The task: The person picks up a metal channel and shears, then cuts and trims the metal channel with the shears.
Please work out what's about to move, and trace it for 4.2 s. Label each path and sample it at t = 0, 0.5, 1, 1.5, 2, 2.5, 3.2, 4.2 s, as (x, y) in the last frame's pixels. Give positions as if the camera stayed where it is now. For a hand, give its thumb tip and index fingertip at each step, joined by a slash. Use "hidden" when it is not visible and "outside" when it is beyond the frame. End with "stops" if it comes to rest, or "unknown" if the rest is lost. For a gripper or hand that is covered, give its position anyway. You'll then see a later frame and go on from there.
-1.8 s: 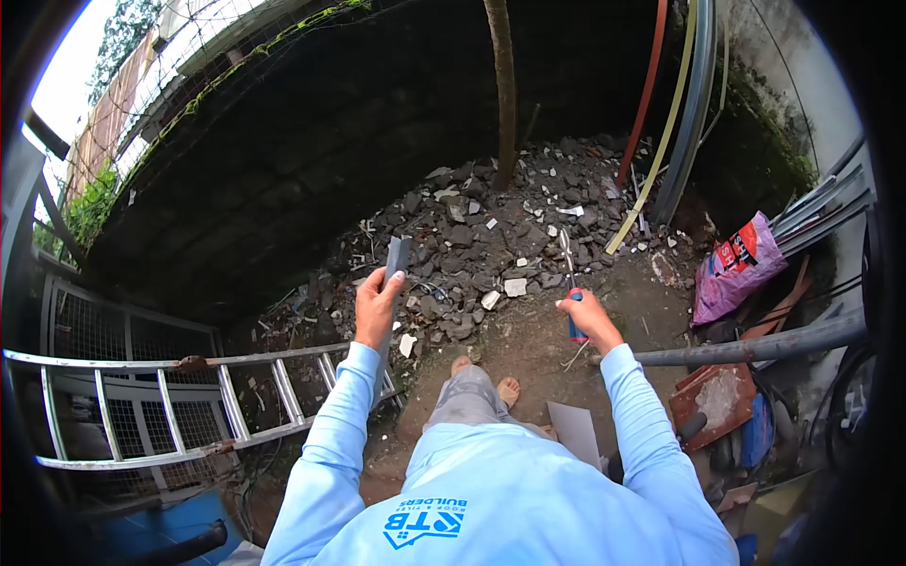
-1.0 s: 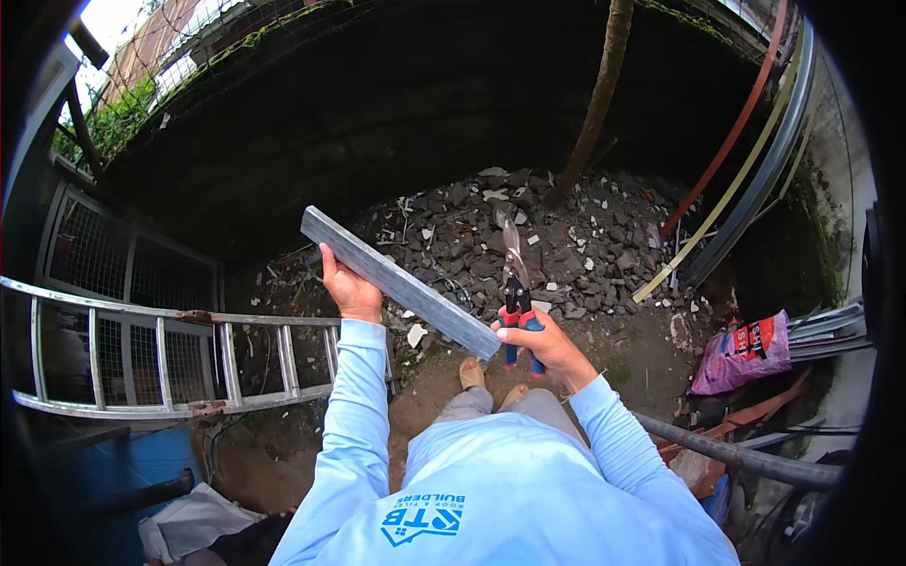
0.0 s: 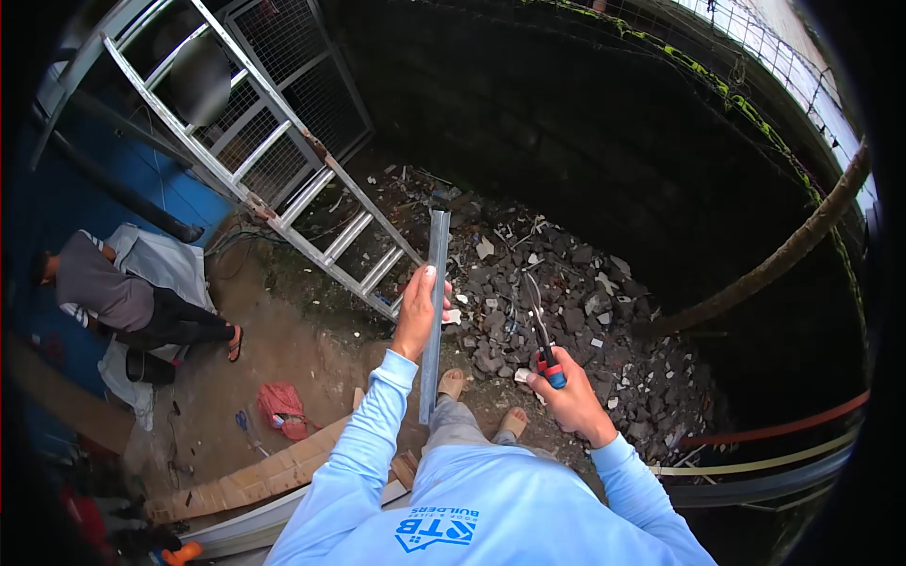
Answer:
galvanized metal channel: (433, 314) (448, 347) (406, 347) (404, 339) (406, 356) (412, 361) (422, 365) (430, 363)
red and blue handled shears: (545, 347) (532, 353) (558, 367) (588, 404) (593, 411) (600, 421) (602, 428) (607, 436)
left hand: (428, 268)/(443, 280) (469, 329)/(461, 309) (451, 347)/(444, 307) (456, 388)/(466, 325) (463, 407)/(474, 345) (470, 417)/(483, 357) (474, 427)/(496, 370) (483, 429)/(506, 373)
right hand: (530, 379)/(540, 362) (522, 390)/(536, 359) (551, 407)/(560, 370) (604, 438)/(598, 393) (612, 439)/(606, 393) (618, 448)/(614, 407) (621, 454)/(616, 412) (626, 461)/(627, 429)

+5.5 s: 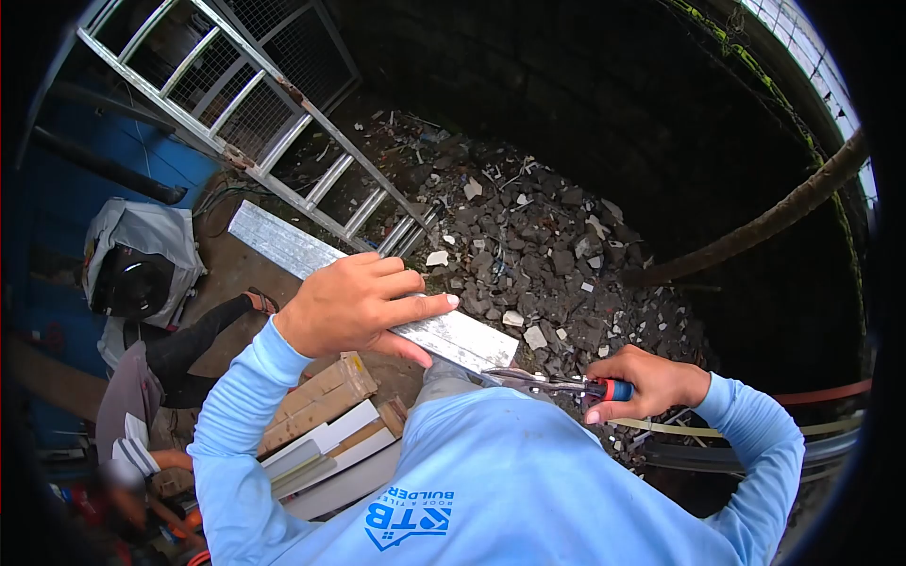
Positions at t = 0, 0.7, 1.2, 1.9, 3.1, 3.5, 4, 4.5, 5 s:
galvanized metal channel: (374, 287) (380, 282) (382, 269) (386, 274) (443, 323) (441, 321) (443, 322) (448, 330) (459, 330)
red and blue handled shears: (569, 386) (580, 380) (585, 360) (576, 364) (564, 334) (563, 324) (567, 321) (561, 329) (561, 330)
left hand: (423, 368)/(450, 302) (433, 364)/(464, 299) (441, 342)/(467, 281) (445, 348)/(470, 287) (505, 304)/(481, 269) (503, 302)/(479, 269) (500, 299)/(480, 272) (503, 305)/(486, 283) (504, 304)/(488, 293)
right hand: (590, 426)/(599, 398) (604, 421)/(602, 389) (605, 398)/(602, 349) (598, 396)/(602, 361) (553, 366)/(571, 319) (552, 361)/(570, 315) (563, 353)/(583, 320) (553, 366)/(572, 337) (557, 360)/(577, 334)

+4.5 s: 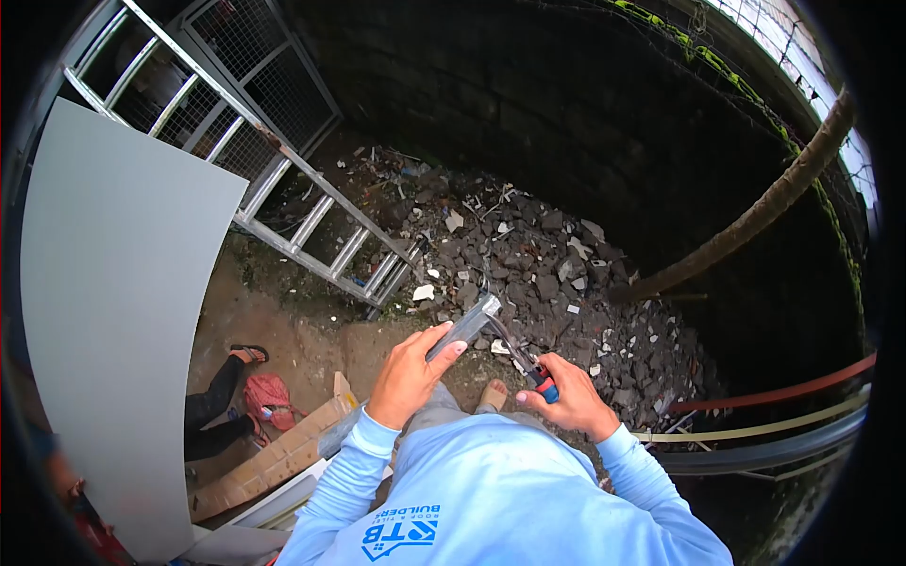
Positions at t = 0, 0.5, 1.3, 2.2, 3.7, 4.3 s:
galvanized metal channel: (412, 372) (425, 371) (437, 373) (352, 373) (346, 403) (339, 372)
red and blue handled shears: (527, 362) (528, 363) (525, 366) (436, 347) (422, 351) (430, 332)
left hand: (461, 346)/(448, 326) (465, 345)/(453, 334) (460, 353)/(456, 341) (364, 355)/(370, 346) (352, 363)/(370, 367) (350, 349)/(349, 345)
right hand: (519, 399)/(540, 369) (526, 392)/(546, 365) (524, 399)/(535, 359) (468, 376)/(458, 333) (435, 381)/(455, 372) (454, 352)/(446, 316)

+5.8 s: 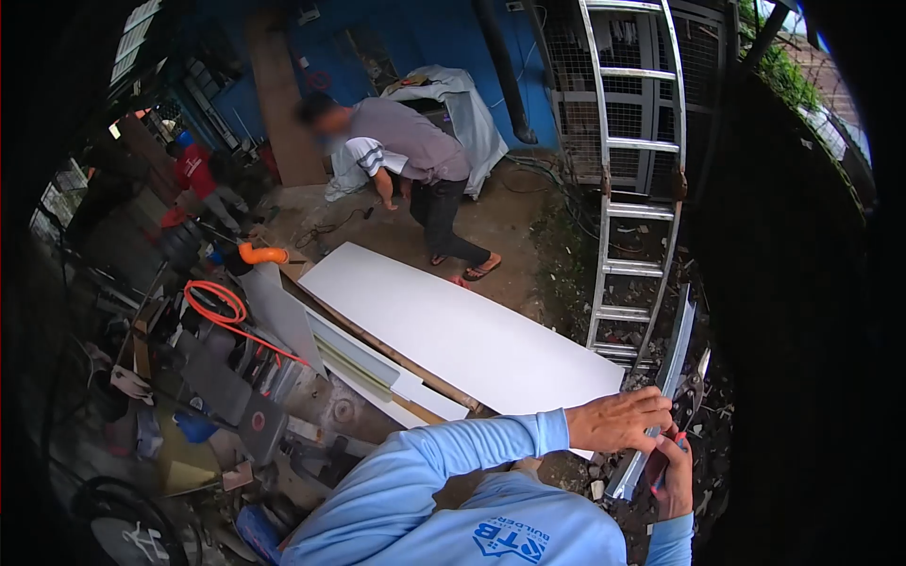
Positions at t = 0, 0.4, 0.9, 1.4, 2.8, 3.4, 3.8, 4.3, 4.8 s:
galvanized metal channel: (661, 398) (669, 374) (635, 332) (650, 322) (689, 360) (732, 411) (739, 398) (710, 347) (710, 349)
red and blue handled shears: (684, 427) (677, 404) (665, 415) (623, 469) (653, 480) (680, 507) (684, 502) (691, 501) (702, 498)
left hand: (640, 445)/(641, 445) (644, 394)/(650, 353) (641, 331)/(645, 335) (658, 306)/(655, 327) (707, 348)/(692, 363) (743, 408)/(728, 415) (752, 392)/(733, 410) (707, 319)/(722, 346) (707, 324)/(718, 350)
right hand: (661, 436)/(661, 421) (651, 421)/(652, 412) (639, 441)/(654, 422) (624, 501)/(635, 484) (643, 505)/(657, 512) (673, 519)/(671, 542) (676, 520)/(675, 534) (672, 529)/(712, 511) (683, 529)/(727, 510)

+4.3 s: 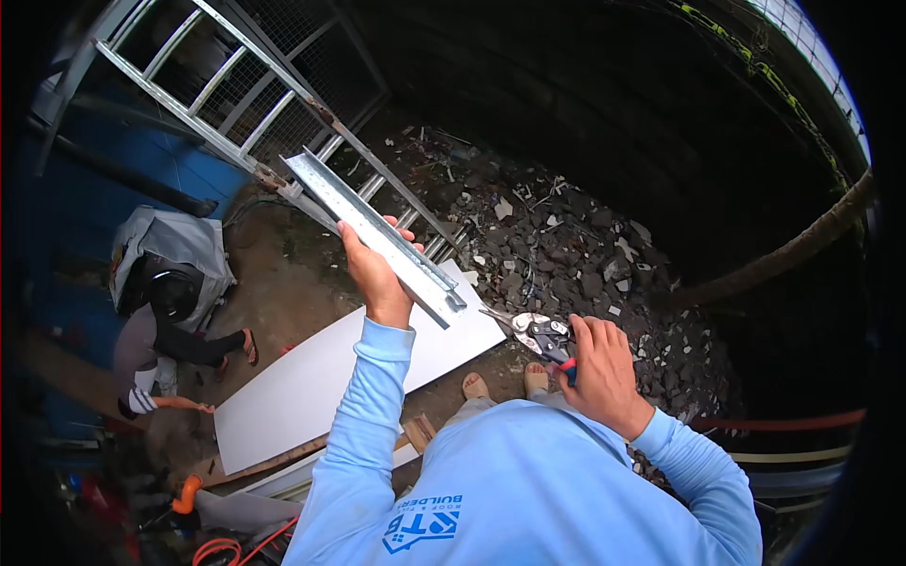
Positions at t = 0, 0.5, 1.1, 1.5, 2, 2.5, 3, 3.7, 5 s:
galvanized metal channel: (372, 235) (369, 240) (365, 247) (372, 267) (352, 259) (333, 271) (250, 271) (293, 271) (341, 194)
red and blue handled shears: (542, 335) (541, 330) (526, 333) (519, 323) (496, 318) (472, 331) (424, 347) (424, 360) (591, 299)
left hand: (336, 226)/(385, 217) (333, 234)/(383, 226) (331, 239)/(376, 228) (340, 264)/(379, 256) (333, 254)/(360, 251) (320, 263)/(341, 259) (249, 297)/(289, 262) (259, 265)/(294, 242) (307, 193)/(361, 178)
right hand: (559, 370)/(578, 317) (565, 364)/(585, 307) (540, 370)/(554, 317) (540, 350)/(551, 310) (522, 341)/(523, 306) (477, 368)/(483, 339) (444, 365)/(433, 365) (434, 394)/(444, 386) (588, 343)/(593, 328)

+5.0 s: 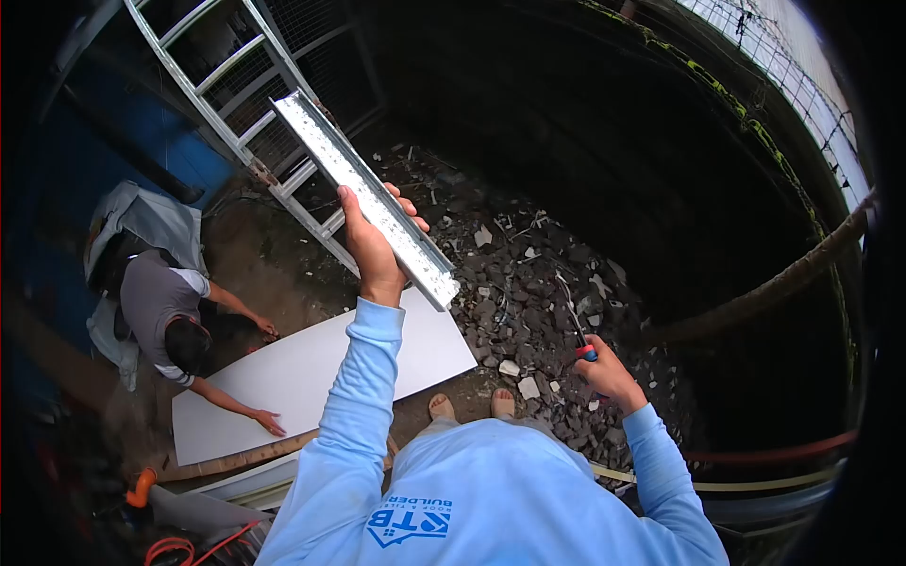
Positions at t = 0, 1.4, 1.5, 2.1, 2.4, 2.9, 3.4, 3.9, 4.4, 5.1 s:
galvanized metal channel: (367, 198) (393, 235) (388, 232) (376, 227) (379, 223) (379, 221) (376, 220) (373, 227) (379, 234) (401, 214)
red and blue handled shears: (578, 327) (518, 373) (517, 374) (515, 372) (510, 369) (508, 368) (507, 368) (505, 370) (507, 378) (516, 371)
left hand: (333, 191)/(387, 186) (349, 224)/(409, 214) (345, 227)/(410, 215) (342, 220)/(380, 194) (345, 215)/(385, 193) (344, 215)/(383, 191) (341, 214)/(380, 189) (346, 221)/(387, 204) (344, 227)/(379, 198) (393, 213)/(428, 222)
right hand: (573, 366)/(577, 354) (519, 417)/(527, 386) (518, 419)/(527, 387) (514, 414)/(526, 381) (509, 409)/(520, 381) (503, 411)/(510, 385) (500, 407)/(507, 395) (501, 409)/(508, 395) (505, 409)/(502, 402) (504, 401)/(522, 385)

